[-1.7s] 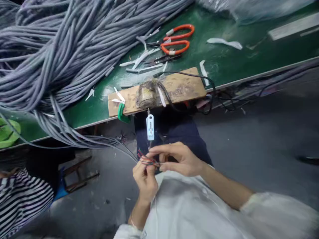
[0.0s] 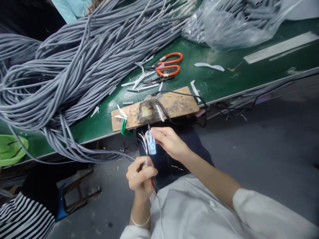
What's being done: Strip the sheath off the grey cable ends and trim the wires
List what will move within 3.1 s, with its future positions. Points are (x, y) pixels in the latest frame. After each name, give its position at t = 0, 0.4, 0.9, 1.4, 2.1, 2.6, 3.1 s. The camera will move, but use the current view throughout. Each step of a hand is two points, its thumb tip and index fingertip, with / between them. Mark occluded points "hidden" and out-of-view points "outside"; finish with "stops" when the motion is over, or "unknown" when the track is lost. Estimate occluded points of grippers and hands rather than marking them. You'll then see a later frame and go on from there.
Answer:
grey cable with exposed coloured wires: (146, 160) (151, 158) (154, 182) (150, 168) (155, 162) (159, 193) (164, 190)
left hand: (150, 165)/(157, 173) (158, 163)/(162, 167) (158, 194)/(163, 201) (155, 176)/(160, 180) (159, 165)/(166, 169) unknown
right hand: (149, 131)/(150, 143) (151, 130)/(151, 142) (166, 143)/(159, 155) (152, 131)/(146, 146) (155, 127)/(152, 143) (163, 181)/(154, 178) (169, 181)/(169, 172)

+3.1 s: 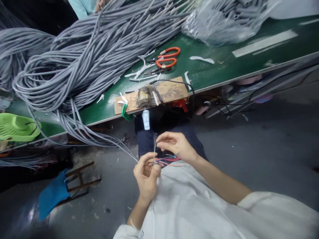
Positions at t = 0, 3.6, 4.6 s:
grey cable with exposed coloured wires: (155, 161) (127, 153) (127, 153)
grey cable: hidden (61, 115) (66, 86)
left hand: (158, 165)/(155, 155) (61, 113)/(70, 114) (79, 84)/(69, 79)

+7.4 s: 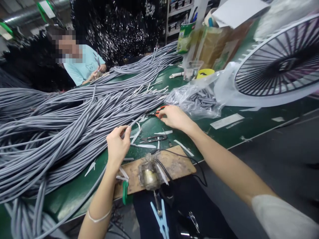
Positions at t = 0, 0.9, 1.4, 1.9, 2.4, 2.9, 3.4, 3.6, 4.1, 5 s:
grey cable: (127, 128) (130, 127) (134, 127) (104, 119) (69, 110) stops
grey cable: hidden hidden hidden hidden (85, 138) (101, 140) (119, 143) (127, 144) (146, 126) (139, 126)
right hand: (162, 118)/(158, 118) (160, 127)/(161, 130) (143, 124)/(149, 130) (146, 121)/(147, 125) (148, 124)/(149, 128) (149, 127)/(150, 130) (143, 127)/(144, 134) (140, 132)/(140, 136) (146, 117)/(148, 123) (144, 125)/(149, 135)

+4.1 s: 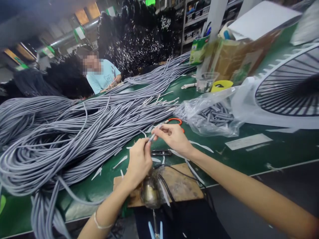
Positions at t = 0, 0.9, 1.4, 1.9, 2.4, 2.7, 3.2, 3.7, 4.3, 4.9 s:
grey cable: (150, 139) (144, 138) (148, 139) (146, 139) (146, 142) (139, 136) (144, 137) (142, 136) (144, 137) (141, 138)
left hand: (148, 143)/(153, 143) (145, 140)/(147, 134) (148, 142)/(150, 136) (145, 143)/(148, 138) (144, 144)/(147, 139) (139, 136)/(142, 136) (145, 140)/(148, 140) (143, 139)/(145, 138) (143, 140)/(147, 140) (141, 137)/(144, 140)
right hand: (149, 132)/(152, 137) (149, 138)/(153, 148) (149, 138)/(154, 148) (149, 139)/(150, 146) (148, 144)/(148, 150) (150, 138)/(151, 144) (150, 137)/(151, 143) (142, 156)/(145, 162) (150, 136)/(152, 142) (144, 149)/(148, 157)

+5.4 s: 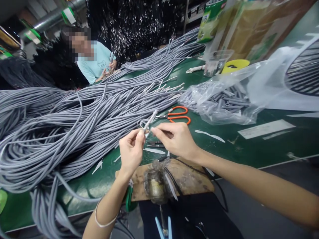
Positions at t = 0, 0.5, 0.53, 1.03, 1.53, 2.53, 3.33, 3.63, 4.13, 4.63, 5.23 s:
grey cable: (146, 130) (146, 130) (146, 130) (148, 130) (141, 129) (135, 126) (143, 128) (146, 130) (147, 131) (148, 131) (141, 129)
left hand: (147, 130)/(147, 135) (147, 131)/(148, 134) (147, 131)/(148, 135) (149, 134)/(150, 134) (145, 127)/(145, 134) (142, 125)/(141, 134) (148, 129)/(147, 132) (147, 131)/(145, 131) (146, 133)/(146, 133) (148, 134)/(148, 134) (143, 130)/(141, 130)
right hand: (152, 128)/(158, 140) (151, 129)/(156, 141) (150, 129)/(156, 141) (153, 130)/(156, 140) (154, 126)/(159, 136) (149, 143)/(153, 149) (160, 116)/(161, 119) (154, 127)/(153, 131) (155, 129)/(156, 133) (153, 130)/(155, 138) (147, 142)/(155, 145)

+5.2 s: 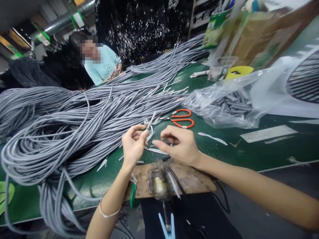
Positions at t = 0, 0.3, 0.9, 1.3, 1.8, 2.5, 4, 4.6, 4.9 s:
grey cable: (148, 128) (153, 130) (162, 134) (161, 134) (162, 135) (160, 125) (167, 119) (155, 119) (163, 122)
left hand: (149, 130)/(147, 129) (155, 131)/(149, 131) (160, 142)/(168, 141) (161, 142)/(162, 144) (162, 149)/(162, 160) (158, 130)/(161, 127) (176, 119)/(168, 128) (162, 119)/(152, 120) (168, 122)/(161, 123)
right hand: (153, 140)/(160, 144) (158, 125)/(157, 124) (162, 118)/(167, 128) (162, 115)/(168, 126) (174, 103)/(180, 115) (157, 136)/(156, 121) (169, 117)/(171, 121) (160, 127)/(163, 113) (167, 118)/(166, 122)

